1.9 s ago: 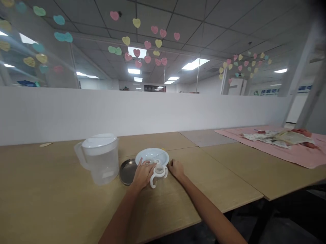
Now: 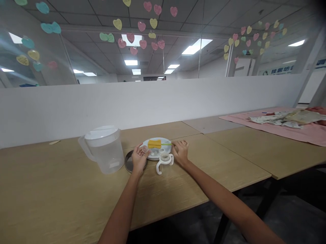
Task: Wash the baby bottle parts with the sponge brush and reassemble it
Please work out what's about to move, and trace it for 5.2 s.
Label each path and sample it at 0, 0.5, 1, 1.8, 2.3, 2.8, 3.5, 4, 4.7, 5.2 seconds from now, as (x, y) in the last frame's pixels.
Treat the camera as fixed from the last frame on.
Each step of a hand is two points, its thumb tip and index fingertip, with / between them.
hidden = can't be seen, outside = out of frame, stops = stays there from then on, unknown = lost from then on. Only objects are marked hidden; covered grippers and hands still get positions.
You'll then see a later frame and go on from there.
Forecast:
bottle straw with white weighted ball: (144, 149) (144, 150) (141, 152) (134, 156) (133, 155) hidden hidden (130, 163) stops
left hand: (149, 151)/(142, 144) (149, 150)/(140, 143) (145, 149)/(141, 143) (131, 146)/(130, 144) (137, 154)/(136, 152) unknown
right hand: (173, 145)/(171, 145) (174, 146)/(171, 146) (172, 149)/(169, 149) (174, 146)/(171, 145) (174, 146)/(171, 144) (172, 147)/(170, 146) (170, 148)/(164, 147) (172, 146)/(168, 145) (167, 148)/(168, 146) (168, 148)/(168, 145)

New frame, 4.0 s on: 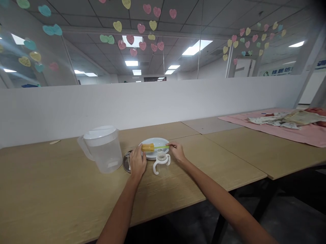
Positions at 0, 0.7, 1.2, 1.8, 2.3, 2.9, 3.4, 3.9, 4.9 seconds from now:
right hand: (170, 146)/(166, 146) (165, 149)/(166, 147) stops

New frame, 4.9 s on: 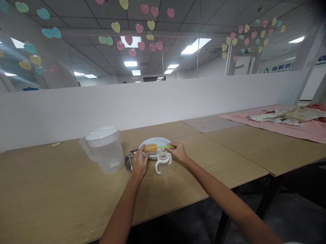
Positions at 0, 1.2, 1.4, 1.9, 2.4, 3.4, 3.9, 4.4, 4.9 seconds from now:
yellow sponge brush with green handle: (157, 148) (157, 147) (157, 149) (162, 140) (162, 139) (167, 143) (169, 143) (165, 147) (164, 145)
clear bottle cap: (146, 148) (146, 149) (146, 150) (135, 152) (135, 156) hidden hidden hidden hidden
white bottle collar ring: hidden hidden hidden (160, 151) (160, 151) (160, 151) (160, 151) (151, 155) (150, 152)
left hand: (148, 153)/(145, 145) (149, 153)/(145, 146) (148, 153)/(144, 146) (138, 153)/(132, 147) (138, 157)/(134, 155) (138, 155)/(138, 154) (139, 154)/(140, 152) (150, 156)/(151, 151) (151, 156)/(149, 152)
right hand: (166, 148)/(167, 146) (166, 148)/(167, 146) (166, 149)/(168, 147) (172, 143)/(173, 142) (170, 143)/(171, 144) (178, 136)/(176, 140) (174, 139)/(173, 143) (173, 140)/(171, 143) (176, 139)/(175, 142)

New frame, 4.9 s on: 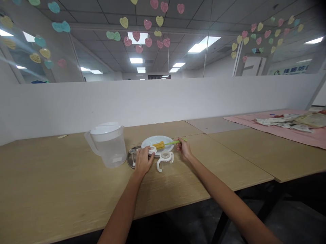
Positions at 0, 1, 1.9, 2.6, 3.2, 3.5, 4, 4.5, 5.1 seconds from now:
white bottle collar ring: (152, 150) (150, 149) (142, 155) (152, 150) hidden hidden hidden (159, 149) (159, 149)
left hand: (153, 153)/(152, 149) (152, 152)/(148, 144) (144, 153)/(142, 153) (155, 151)/(151, 148) (158, 148)/(156, 150) (154, 147)/(151, 151) (152, 148)/(151, 148) (148, 147)/(145, 141) (145, 145)/(146, 143)
right hand: (179, 138)/(178, 141) (180, 136)/(180, 140) (182, 136)/(180, 139) (172, 141)/(172, 144) (174, 139)/(172, 142) (173, 140)/(171, 143) (175, 138)/(173, 141) (179, 136)/(177, 140) (178, 136)/(177, 140)

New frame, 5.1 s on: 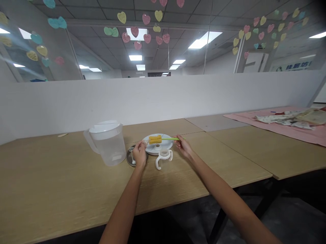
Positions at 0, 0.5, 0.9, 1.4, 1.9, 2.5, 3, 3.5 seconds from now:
yellow sponge brush with green handle: (163, 139) (164, 138) (163, 138) (164, 140) (164, 141) (166, 142) (167, 142) (172, 141)
clear silicone nipple: (145, 142) (145, 142) (144, 143) (146, 145) (146, 144) (146, 144) (140, 144) (137, 150)
left hand: (143, 143)/(144, 141) (143, 144)/(144, 142) (144, 144)/(145, 143) (144, 144)/(145, 144) (145, 144)/(146, 143) (143, 144)/(145, 143) (137, 145)/(139, 143) (139, 153)/(141, 156)

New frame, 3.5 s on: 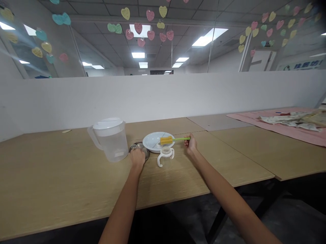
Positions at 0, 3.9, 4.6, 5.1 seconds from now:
left hand: (141, 151)/(143, 153) (143, 148)/(144, 147) (157, 150)/(156, 145) (176, 160)/(172, 147)
right hand: (190, 131)/(186, 137) (182, 132)/(183, 138) unknown

